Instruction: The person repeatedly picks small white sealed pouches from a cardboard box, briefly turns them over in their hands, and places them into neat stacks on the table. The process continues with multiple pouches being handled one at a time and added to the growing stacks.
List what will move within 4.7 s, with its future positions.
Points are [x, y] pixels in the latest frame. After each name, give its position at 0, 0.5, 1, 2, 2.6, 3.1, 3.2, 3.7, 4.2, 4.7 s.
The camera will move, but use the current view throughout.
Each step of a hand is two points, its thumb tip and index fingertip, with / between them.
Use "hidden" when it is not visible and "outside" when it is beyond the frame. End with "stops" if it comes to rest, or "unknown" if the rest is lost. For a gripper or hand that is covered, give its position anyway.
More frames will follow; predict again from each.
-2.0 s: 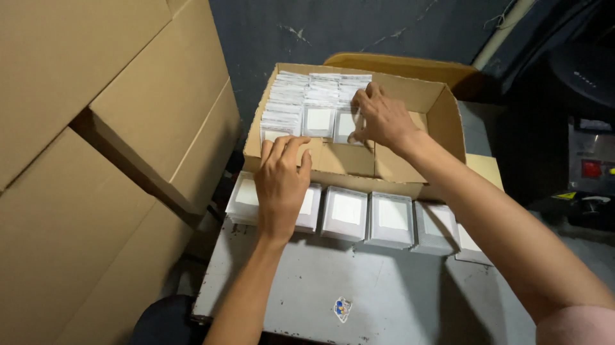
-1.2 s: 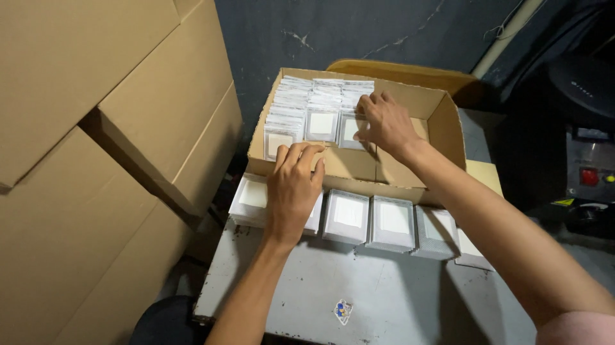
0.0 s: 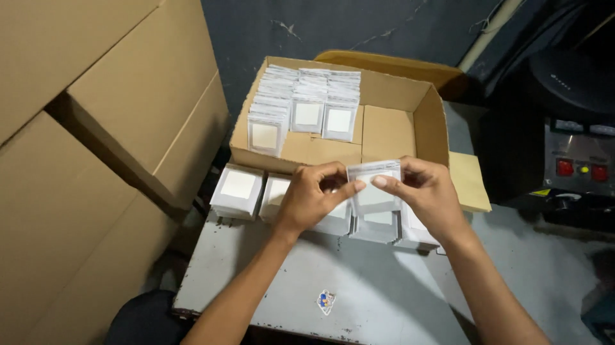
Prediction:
small bunch of white sealed pouches: [375, 187] [387, 203] [384, 209] [385, 177] [386, 178] [387, 181] [387, 185] [386, 198] [383, 197] [377, 208]
left hand: [359, 185]/[349, 189] [375, 187]/[374, 191] [377, 191]/[378, 194] [385, 202]/[374, 181] [371, 189]/[371, 181] [375, 191]/[373, 182] [377, 192]/[375, 185] [375, 206]/[371, 199] [376, 198]/[365, 204] [369, 179]/[360, 200]
right hand: [378, 181]/[385, 180] [394, 191]/[394, 191] [388, 203]/[388, 197] [383, 200]/[392, 174] [403, 190]/[401, 171] [402, 181]/[395, 166] [400, 185]/[395, 174] [406, 182]/[390, 190] [384, 196]/[384, 191] [381, 207]/[381, 198]

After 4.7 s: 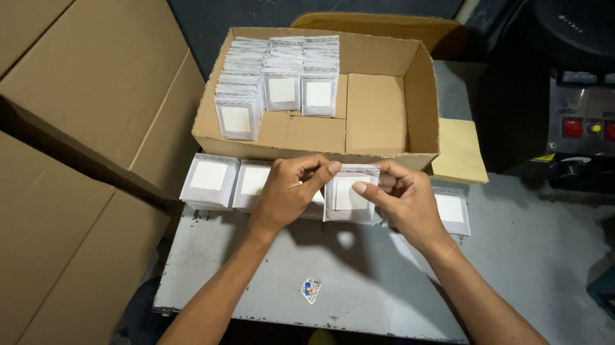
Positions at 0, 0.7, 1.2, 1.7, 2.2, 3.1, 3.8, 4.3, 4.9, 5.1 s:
small bunch of white sealed pouches: [351, 194] [351, 197] [358, 169] [355, 197] [358, 192] [354, 192] [361, 190] [336, 178] [339, 169] [343, 172]
left hand: [338, 163]/[332, 187] [343, 174]/[341, 188] [349, 188]/[340, 181] [346, 184]/[344, 153] [344, 172]/[338, 182] [341, 169]/[341, 172] [352, 199]/[346, 191] [335, 164]/[332, 166] [339, 177]/[325, 139] [340, 177]/[327, 138]
right hand: [357, 192]/[357, 181] [365, 177]/[361, 174] [366, 175]/[371, 162] [358, 192]/[360, 181] [372, 176]/[385, 146] [370, 173]/[385, 147] [371, 172]/[390, 143] [354, 188]/[368, 153] [362, 174]/[373, 148] [362, 177]/[373, 150]

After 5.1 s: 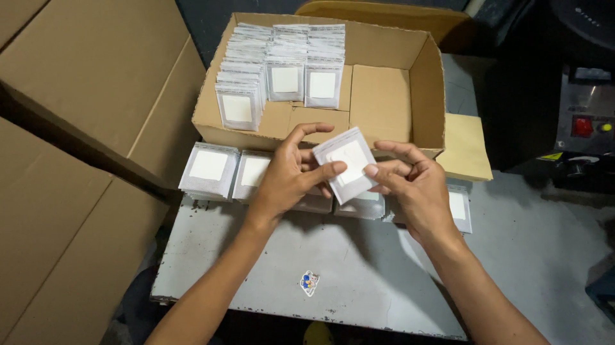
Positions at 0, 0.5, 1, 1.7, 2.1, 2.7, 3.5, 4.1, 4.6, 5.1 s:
small bunch of white sealed pouches: [347, 165] [352, 155] [358, 168] [360, 169] [364, 163] [351, 160] [350, 161] [357, 167] [361, 162] [417, 136]
left hand: [344, 171]/[332, 130] [339, 163]/[342, 143] [344, 164]/[353, 156] [351, 184]/[349, 169] [354, 199]/[346, 175] [343, 157]/[333, 166] [336, 154]/[329, 168] [350, 168]/[344, 173] [355, 171]/[352, 176] [351, 186]/[359, 173]
right hand: [367, 171]/[378, 144] [375, 162]/[381, 144] [385, 153]/[377, 168] [380, 159]/[375, 160] [372, 166]/[379, 148] [352, 180]/[345, 180] [390, 153]/[390, 146] [366, 174]/[393, 131] [376, 167]/[400, 124] [439, 134]/[451, 122]

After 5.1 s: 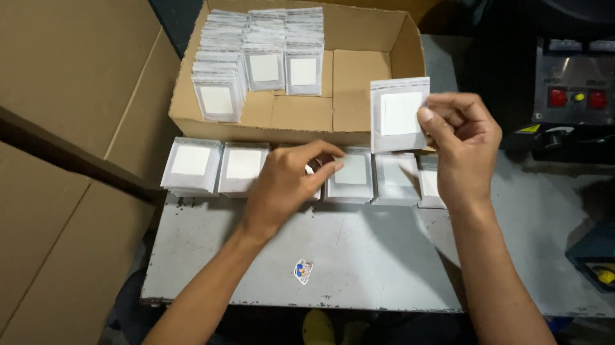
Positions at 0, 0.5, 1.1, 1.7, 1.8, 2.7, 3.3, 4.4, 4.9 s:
small bunch of white sealed pouches: [400, 115] [408, 173] [402, 173] [399, 174] stops
left hand: [337, 169]/[343, 155] [349, 181]/[344, 172] [346, 182]/[347, 170] [347, 183]/[346, 168] [347, 183]/[347, 168] [355, 192]/[351, 168] [330, 139]/[319, 125] [240, 105]/[234, 94] [241, 106]/[238, 94]
right hand: [420, 111]/[431, 98] [424, 167]/[426, 154] [411, 173]/[418, 159] [418, 174]/[422, 162] [419, 174]/[421, 163] [400, 196]/[398, 164] [438, 159]/[440, 154] [318, 89]/[322, 70] [299, 76]/[321, 71]

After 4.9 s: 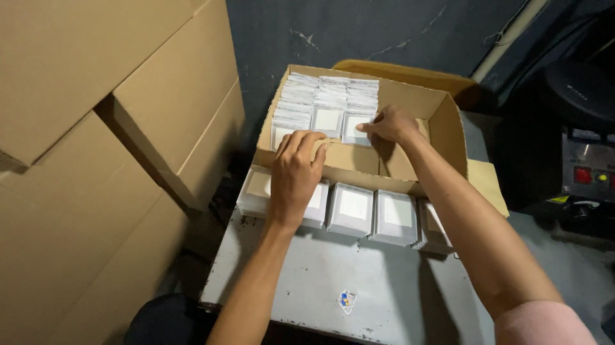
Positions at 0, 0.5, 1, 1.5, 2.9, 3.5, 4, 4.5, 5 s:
small bunch of white sealed pouches: [357, 129] [367, 128] [387, 141] [402, 190] [418, 203] [420, 215] [417, 222] [411, 214] [405, 208]
left hand: [326, 147]/[326, 138] [330, 150]/[331, 142] [375, 166]/[358, 147] [396, 176]/[383, 184] [413, 197]/[402, 197] [410, 212]/[400, 216] [409, 202]/[398, 214] [405, 203]/[386, 214] [404, 193]/[384, 209]
right hand: [357, 130]/[373, 128] [379, 129]/[381, 123] [403, 151]/[406, 143] [413, 195]/[414, 183] [418, 201]/[418, 196] [426, 197]/[416, 190] [417, 204]/[415, 203] [415, 201]/[411, 205] [421, 193]/[416, 195]

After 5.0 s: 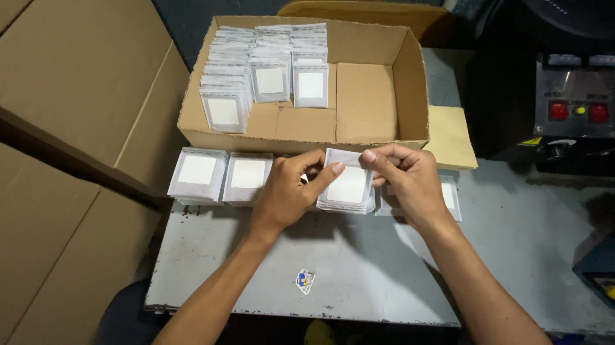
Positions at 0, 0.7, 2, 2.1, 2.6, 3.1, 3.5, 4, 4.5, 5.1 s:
small bunch of white sealed pouches: [346, 180] [351, 177] [354, 170] [363, 159] [354, 165] [357, 157] [355, 172] [342, 159] [336, 170] [339, 181]
left hand: [341, 164]/[322, 184] [333, 155]/[327, 176] [335, 158]/[321, 186] [346, 163]/[335, 189] [335, 159]/[326, 170] [340, 160]/[334, 171] [327, 160]/[335, 145] [338, 161]/[319, 121] [327, 154]/[318, 124] [333, 158]/[328, 133]
right hand: [365, 160]/[362, 161] [360, 163]/[365, 168] [349, 169]/[350, 160] [365, 165]/[364, 155] [355, 158]/[354, 161] [358, 157]/[361, 159] [355, 178]/[363, 166] [359, 168]/[371, 126] [346, 188]/[346, 171] [347, 177]/[341, 172]

